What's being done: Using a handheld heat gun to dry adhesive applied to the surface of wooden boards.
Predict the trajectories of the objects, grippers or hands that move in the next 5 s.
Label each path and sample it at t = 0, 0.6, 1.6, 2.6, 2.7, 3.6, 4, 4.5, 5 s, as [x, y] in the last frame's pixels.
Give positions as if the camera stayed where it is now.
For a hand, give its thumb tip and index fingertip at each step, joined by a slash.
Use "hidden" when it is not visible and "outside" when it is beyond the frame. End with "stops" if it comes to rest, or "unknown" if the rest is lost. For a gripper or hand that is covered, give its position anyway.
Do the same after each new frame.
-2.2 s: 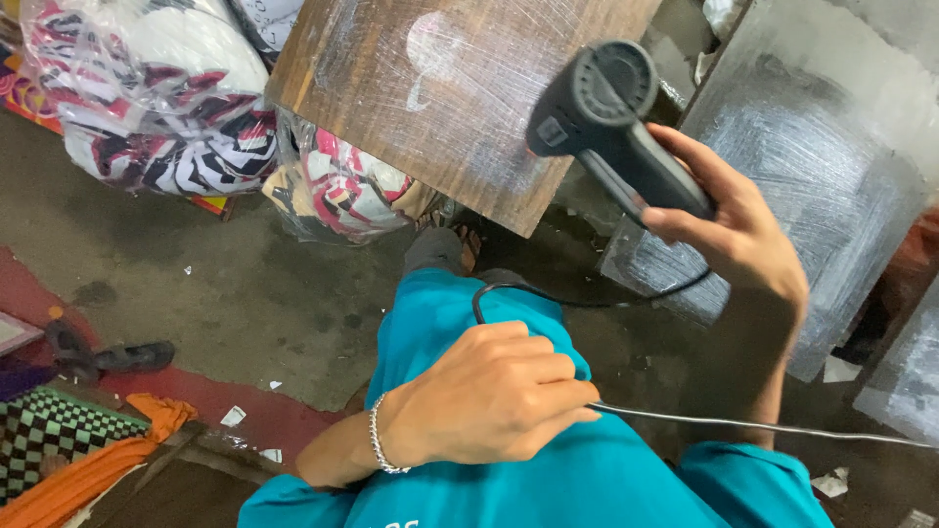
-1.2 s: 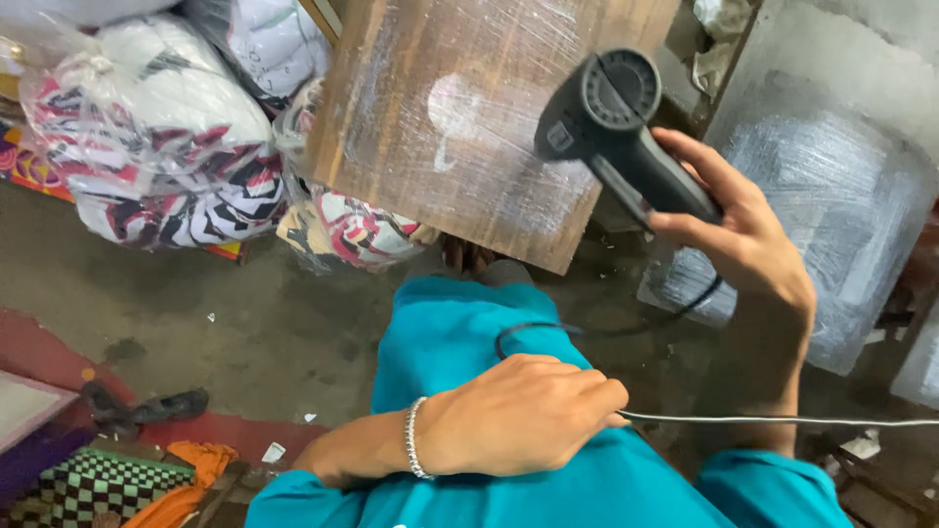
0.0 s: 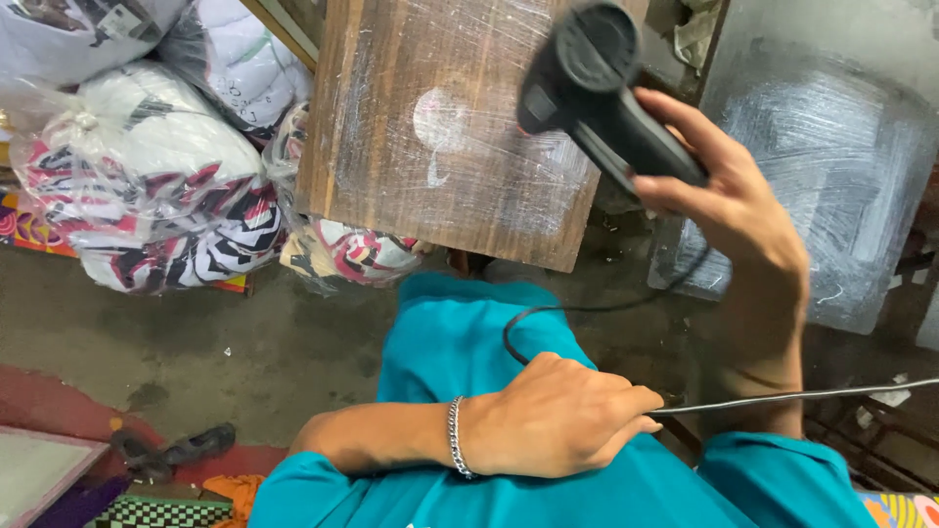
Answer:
black heat gun: [599, 100] [660, 151] [633, 137] [643, 61] [646, 44] [618, 6] [858, 55] outside outside
black power cord: [653, 412] [664, 423] [658, 414] [660, 416] [651, 420] [681, 423] [702, 447] [794, 498] outside
left hand: [651, 427]/[641, 413] [656, 435]/[638, 431] [660, 421]/[627, 414] [671, 428]/[630, 416] [681, 451]/[626, 416] [678, 435]/[638, 433] [696, 447]/[682, 440] [807, 521]/[787, 480] outside/[839, 505]
right hand: [636, 187]/[633, 99] [699, 240]/[703, 156] [666, 220]/[669, 139] [677, 145]/[688, 57] [673, 118]/[689, 30] [635, 19]/[640, 24] [880, 138]/[913, 37] outside outside

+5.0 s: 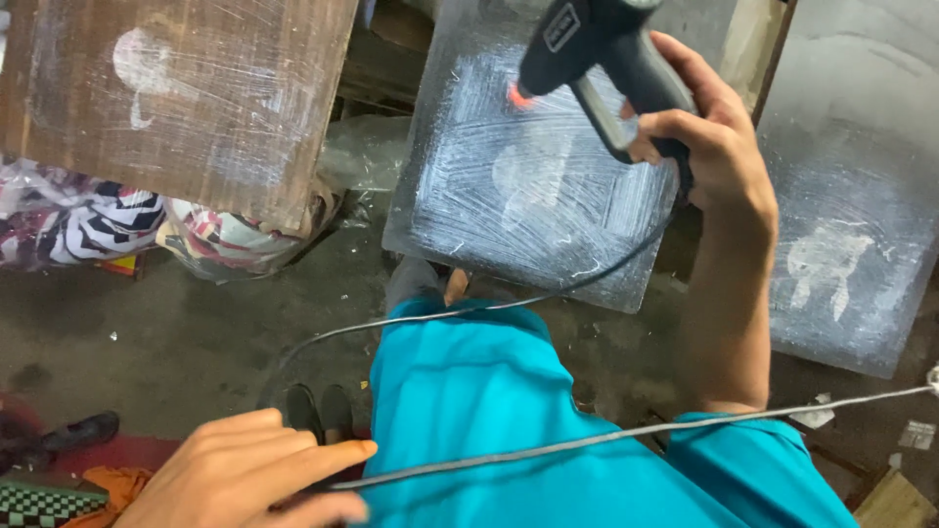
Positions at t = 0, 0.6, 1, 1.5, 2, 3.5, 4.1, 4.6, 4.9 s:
black heat gun: [609, 51] [594, 39] [590, 19] [605, 21] [625, 37] [562, 57] [514, 49] [549, 56] [607, 62]
black power cord: [352, 484] [371, 440] [301, 405] [260, 389] [268, 398] outside [287, 522] [298, 507] [320, 484]
left hand: [362, 509]/[373, 447] [361, 457]/[376, 414] [285, 421]/[304, 407] [240, 414]/[264, 373] [261, 406]/[267, 379] outside/[380, 514] [217, 508]/[280, 507] [241, 489]/[295, 506] [313, 482]/[319, 484]
right hand: [642, 126]/[649, 37] [624, 110]/[638, 23] [619, 92]/[632, 10] [622, 93]/[644, 14] [653, 113]/[664, 37] [610, 114]/[593, 30] [554, 112]/[543, 28] [592, 116]/[586, 35] [640, 121]/[642, 45]

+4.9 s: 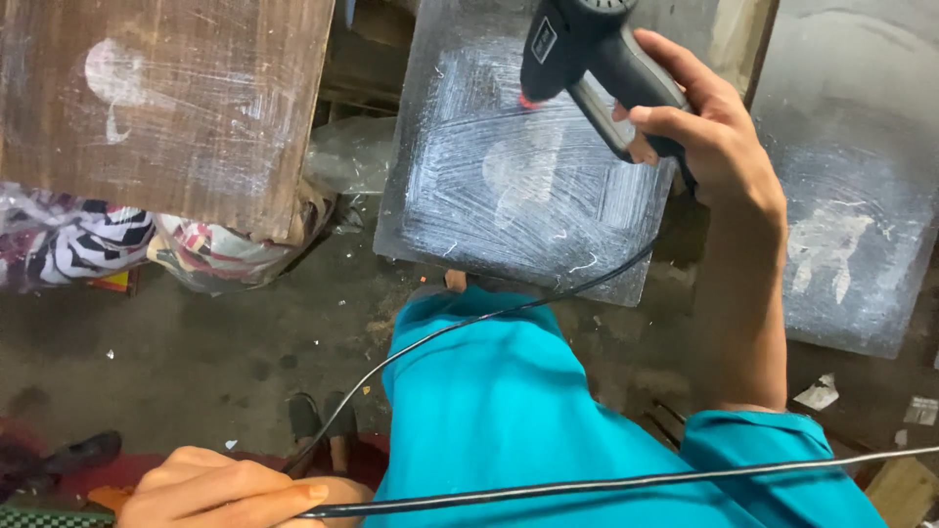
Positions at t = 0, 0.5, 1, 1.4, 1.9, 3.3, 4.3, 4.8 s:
black heat gun: [599, 56] [639, 45] [651, 43] [637, 36] [672, 50] [682, 51] [606, 72] [616, 71]
black power cord: [323, 510] [318, 494] [315, 488] [309, 488] [308, 485] [301, 474] [302, 476] [296, 490]
left hand: [316, 509]/[322, 509] [284, 503]/[310, 483] [284, 484]/[307, 474] [274, 477]/[295, 478] [264, 478]/[293, 471] [264, 469]/[290, 459] [289, 474]/[295, 463] [277, 499]/[285, 474]
right hand: [635, 115]/[634, 36] [684, 98]/[689, 25] [683, 101]/[684, 30] [667, 94]/[666, 21] [702, 104]/[702, 35] [705, 102]/[710, 36] [630, 141]/[627, 70] [637, 136]/[637, 68]

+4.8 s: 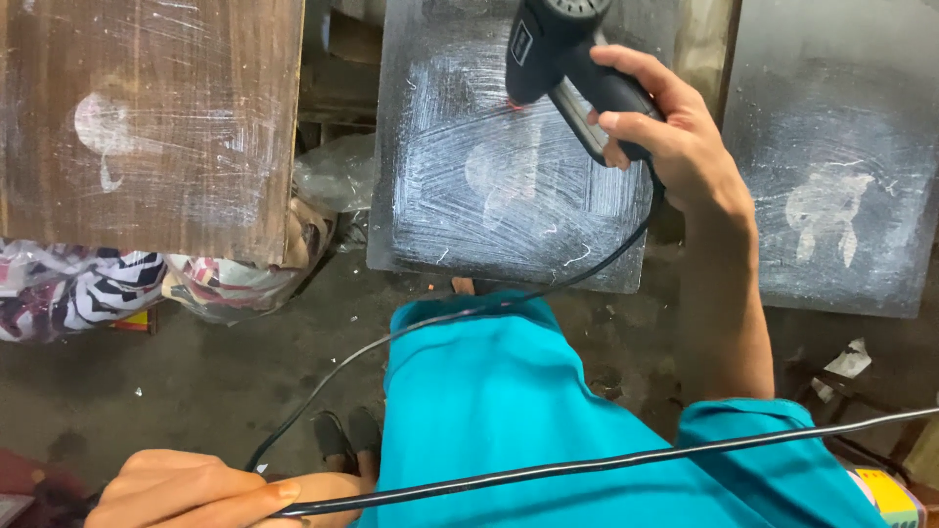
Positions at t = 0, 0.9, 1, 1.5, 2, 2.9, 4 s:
black heat gun: [572, 62] [646, 79] [652, 70] [686, 83] [714, 80] [732, 79] [406, 170]
black power cord: [296, 509] [301, 476] [301, 474] [308, 476] [325, 470] [384, 483] [480, 465]
left hand: [277, 519]/[286, 493] [270, 480]/[290, 467] [278, 473]/[299, 460] [242, 451]/[300, 460] [314, 479]/[323, 464] [359, 486]/[371, 481] [478, 485]/[448, 475]
right hand: [602, 124]/[593, 56] [677, 136]/[674, 74] [677, 132]/[676, 68] [714, 140]/[709, 84] [744, 137]/[736, 80] [785, 133]/[757, 84] [448, 253]/[440, 194]

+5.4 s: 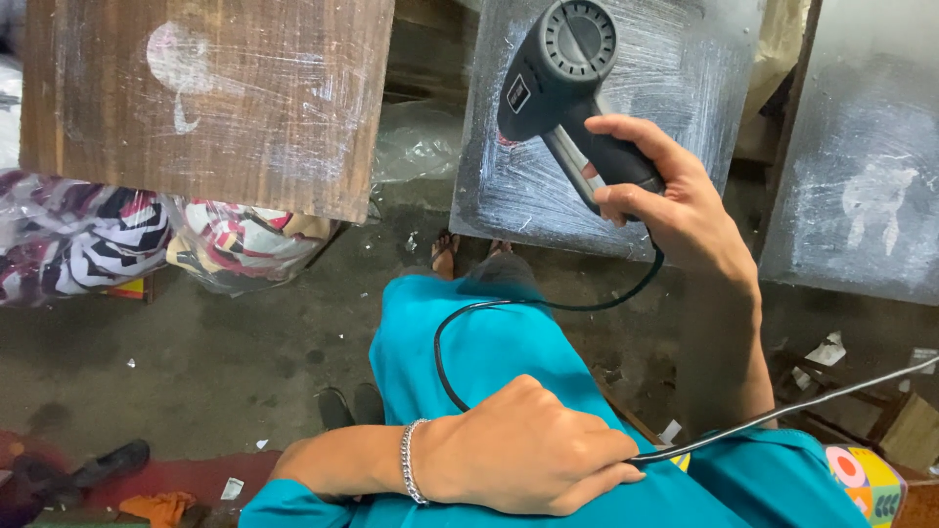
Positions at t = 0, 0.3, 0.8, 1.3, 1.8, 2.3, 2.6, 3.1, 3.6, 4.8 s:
black heat gun: [565, 103] [568, 84] [561, 121] [601, 99] [606, 62] [656, 92] [688, 95] [601, 41] [624, 72] [582, 187]
left hand: [632, 476]/[591, 468] [634, 480]/[594, 471] [633, 473]/[588, 465] [637, 471]/[596, 463] [639, 474]/[598, 466] [636, 470]/[589, 462] [636, 473]/[596, 465] [632, 473]/[586, 468] [629, 455]/[607, 447] [652, 468]/[656, 451]
right hand: [601, 201]/[588, 131] [605, 185]/[587, 111] [604, 212]/[590, 155] [627, 186]/[620, 128] [626, 139]/[629, 77] [675, 202]/[678, 120] [692, 206]/[705, 130] [624, 133]/[620, 45] [651, 177]/[651, 98] [628, 284]/[608, 235]

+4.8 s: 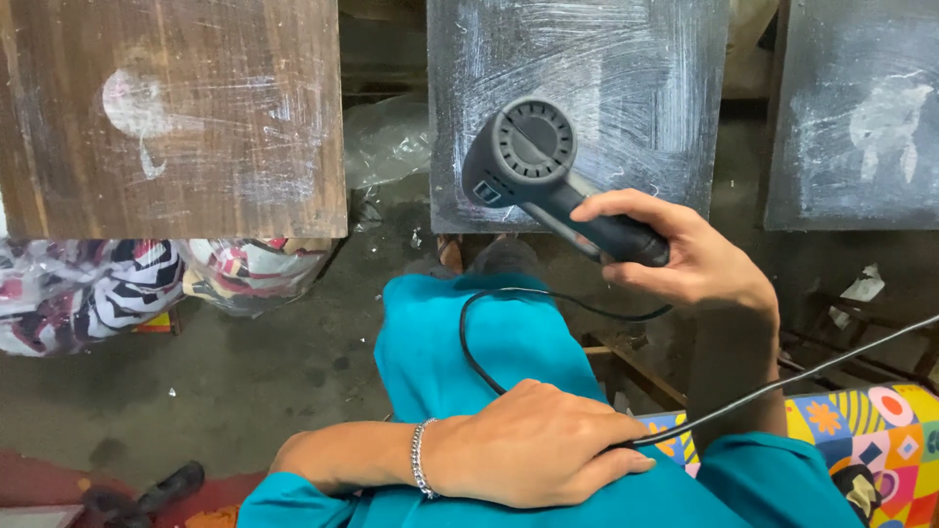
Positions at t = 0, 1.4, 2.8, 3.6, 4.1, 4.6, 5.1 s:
black heat gun: [546, 176] [590, 197] [629, 169] [647, 197] [685, 170] [706, 124] [723, 89]
black power cord: [634, 443] [642, 457] [638, 476] [620, 459] [646, 460] [660, 420] [687, 422]
left hand: [644, 462]/[654, 438] [645, 479]/[638, 464] [635, 492]/[636, 480] [661, 483]/[633, 456] [639, 474]/[645, 459] [660, 441]/[673, 417] [726, 461]/[715, 412]
right hand: [608, 270]/[579, 222] [658, 289]/[634, 236] [659, 266]/[655, 205] [690, 294]/[684, 236] [730, 275]/[728, 212] unknown

